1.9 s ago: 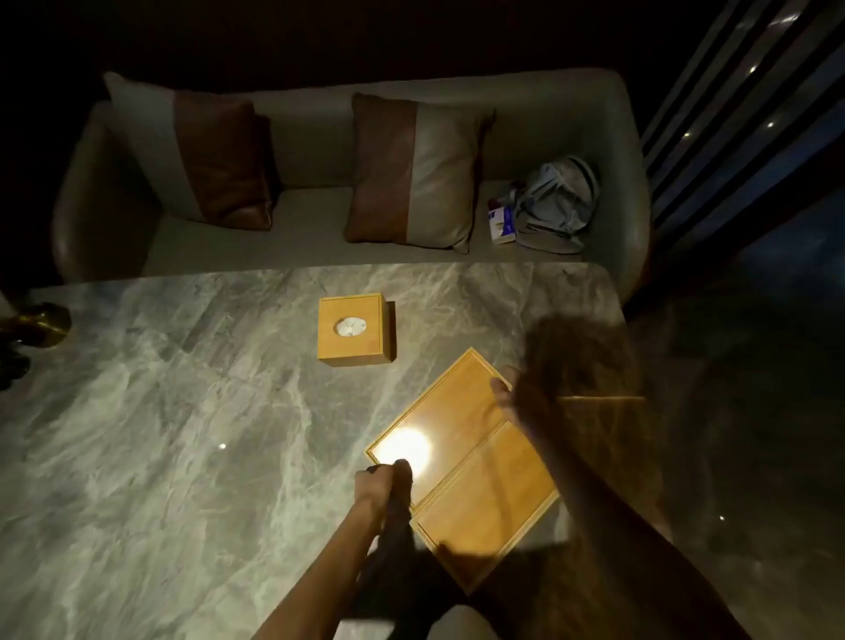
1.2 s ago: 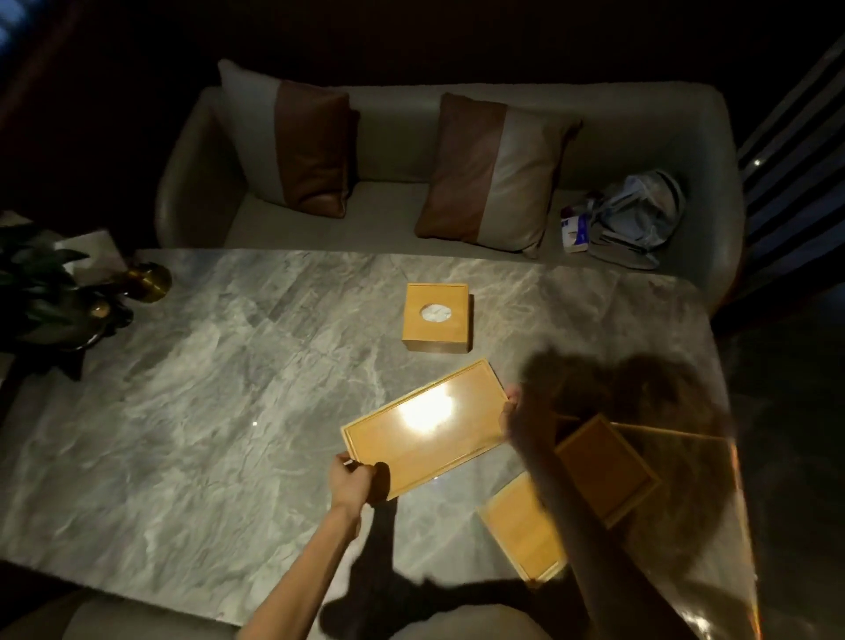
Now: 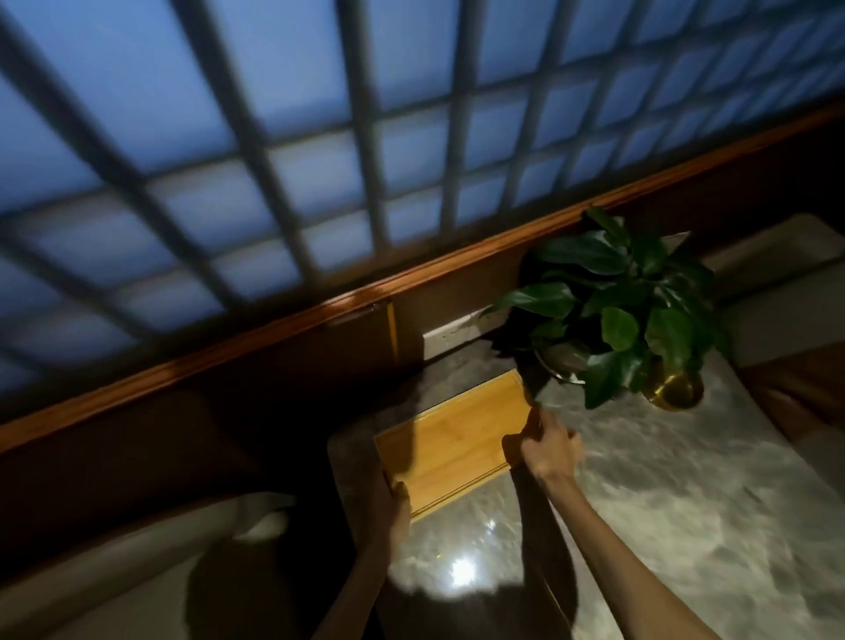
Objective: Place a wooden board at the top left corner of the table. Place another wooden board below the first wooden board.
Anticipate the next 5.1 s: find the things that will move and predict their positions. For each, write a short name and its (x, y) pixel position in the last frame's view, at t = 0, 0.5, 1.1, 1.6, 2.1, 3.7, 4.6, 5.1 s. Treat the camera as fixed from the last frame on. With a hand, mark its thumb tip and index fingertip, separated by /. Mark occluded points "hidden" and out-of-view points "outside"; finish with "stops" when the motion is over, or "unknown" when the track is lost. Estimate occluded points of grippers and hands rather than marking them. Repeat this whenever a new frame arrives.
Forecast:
rectangular bamboo tray: (456, 442) (469, 390) stops
rectangular bamboo tray: outside outside outside outside outside outside (521, 509) (512, 473)
left hand: (399, 483)/(388, 467) (413, 441)/(400, 417) (405, 437)/(399, 422) (528, 483)/(510, 440) outside outside (454, 549)/(445, 539) (440, 472)/(436, 474)
right hand: (523, 444)/(531, 409) (509, 424)/(531, 395) (505, 422)/(527, 396) (615, 489)/(617, 477) outside outside (595, 517)/(605, 486) (589, 475)/(583, 451)

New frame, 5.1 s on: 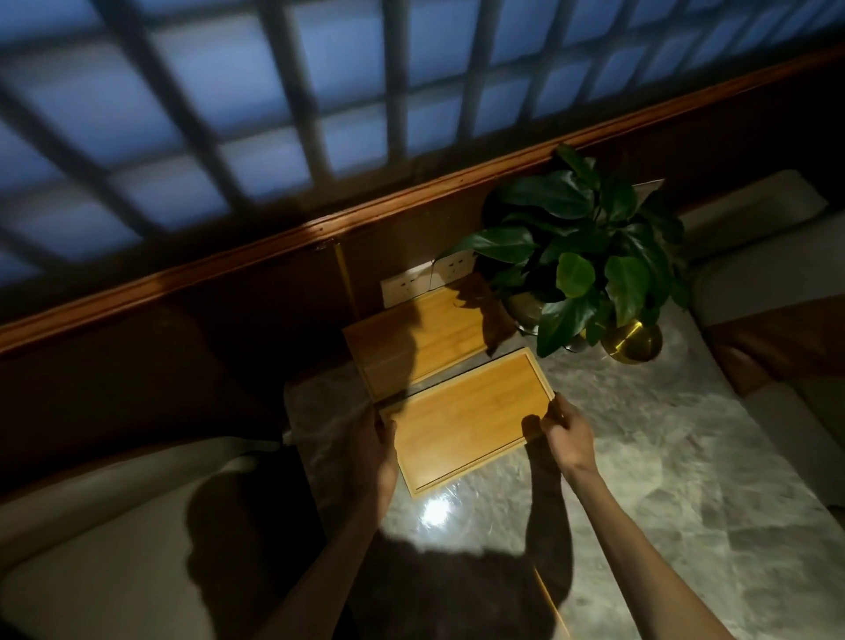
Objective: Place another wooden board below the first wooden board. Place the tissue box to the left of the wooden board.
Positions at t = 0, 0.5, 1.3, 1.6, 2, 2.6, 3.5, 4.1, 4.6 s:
rectangular bamboo tray: (469, 421) (464, 410) (465, 409) (464, 409) (463, 408) (475, 404) stops
left hand: (394, 419)/(391, 421) (385, 418)/(388, 427) (383, 414)/(386, 424) (385, 418)/(386, 424) (397, 417)/(380, 413) (529, 630)/(522, 603) outside outside outside
right hand: (542, 423)/(539, 401) (537, 405)/(531, 383) (539, 407)/(531, 387) (536, 406)/(536, 380) (527, 409)/(544, 378) (586, 600)/(584, 586) outside outside outside

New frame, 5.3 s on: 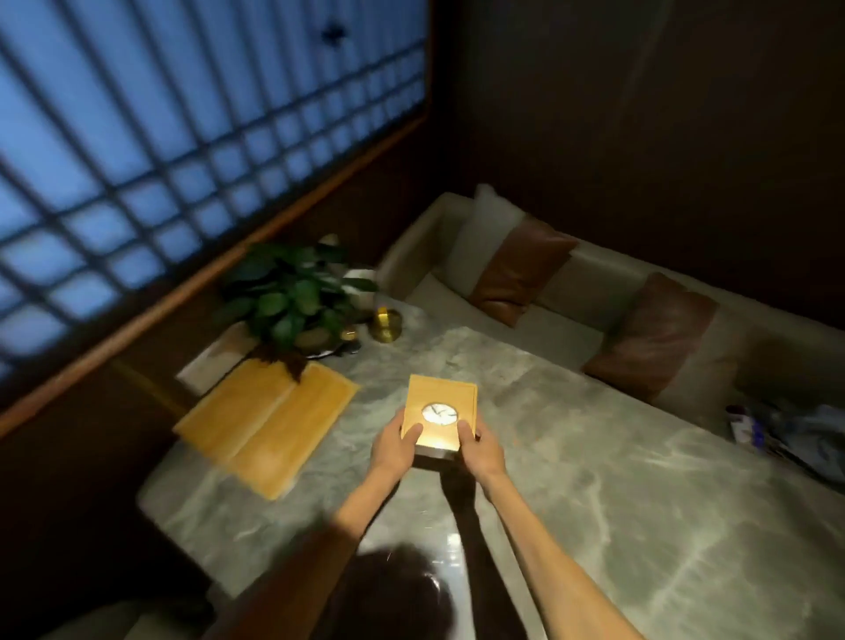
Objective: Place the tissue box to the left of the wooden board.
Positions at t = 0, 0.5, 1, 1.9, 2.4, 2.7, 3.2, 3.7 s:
square wooden tissue box: (440, 416) (160, 483) (149, 496) (145, 464) (143, 464) (141, 465) (128, 463) (128, 463)
left hand: (420, 427)/(416, 411) (130, 508)/(129, 502) (135, 526)/(116, 524) (134, 492)/(117, 487) (132, 494)/(116, 485) (133, 495)/(112, 487) (103, 495)/(85, 504) (160, 506)/(122, 486)
right hand: (461, 425)/(460, 411) (176, 466)/(186, 454) (160, 477)/(172, 470) (165, 441)/(168, 438) (164, 441)/(175, 434) (165, 441)/(177, 433) (180, 439)/(180, 448) (150, 485)/(163, 453)

